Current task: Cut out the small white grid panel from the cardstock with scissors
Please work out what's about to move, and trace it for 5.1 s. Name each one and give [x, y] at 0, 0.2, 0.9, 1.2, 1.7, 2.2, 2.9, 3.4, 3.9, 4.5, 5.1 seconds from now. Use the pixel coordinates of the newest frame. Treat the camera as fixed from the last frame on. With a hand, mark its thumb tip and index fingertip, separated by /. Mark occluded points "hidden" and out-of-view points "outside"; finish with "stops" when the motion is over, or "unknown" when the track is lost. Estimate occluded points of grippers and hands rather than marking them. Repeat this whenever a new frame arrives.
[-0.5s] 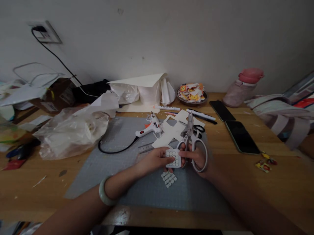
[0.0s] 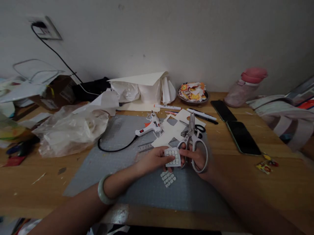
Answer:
large white-handled scissors: [191, 138] [192, 138] [191, 137] [191, 137] [192, 138] [191, 138] [184, 140] [173, 141] stops
small white grid panel: [172, 157] [173, 158] [172, 159] [173, 159] [173, 158] [172, 159] [162, 143] [149, 133] stops
left hand: [179, 159]/[176, 160] [179, 159]/[176, 161] [178, 161]/[175, 161] [179, 162]/[177, 162] [179, 161]/[176, 161] [180, 161]/[179, 166] [168, 143]/[168, 145] [156, 132]/[155, 137] [155, 132]/[154, 136] [158, 134]/[155, 139] [155, 133]/[153, 137]
right hand: [177, 151]/[181, 151] [176, 151]/[181, 151] [176, 152]/[181, 149] [176, 154]/[181, 150] [175, 154]/[180, 149] [175, 154]/[180, 151] [187, 157]/[171, 148] [192, 152]/[173, 158] [191, 155]/[173, 158] [187, 164]/[171, 155] [185, 163]/[172, 157]

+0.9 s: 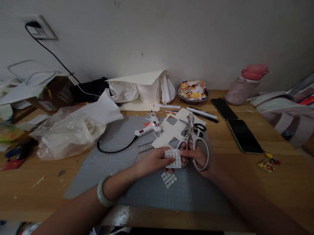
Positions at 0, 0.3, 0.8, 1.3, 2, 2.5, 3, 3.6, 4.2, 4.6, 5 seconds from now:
large white-handled scissors: [191, 136] [191, 136] [192, 137] [192, 137] [184, 140] [173, 141] stops
small white grid panel: [173, 159] [173, 159] [173, 158] [173, 159] [162, 143] [149, 133] [148, 134] [149, 135] [149, 133] [147, 133] [143, 134]
left hand: [179, 161]/[175, 161] [180, 162]/[177, 162] [179, 161]/[177, 161] [180, 161]/[180, 166] [168, 143]/[168, 145] [156, 132]/[155, 137] [155, 132]/[154, 136] [157, 135]/[155, 139] [155, 133]/[153, 138] [153, 133]/[150, 140] [148, 135]/[148, 137]
right hand: [176, 152]/[181, 149] [177, 154]/[181, 150] [175, 154]/[181, 148] [175, 154]/[181, 150] [188, 157]/[172, 148] [192, 152]/[173, 158] [191, 155]/[173, 158] [188, 164]/[171, 155] [186, 163]/[172, 157] stops

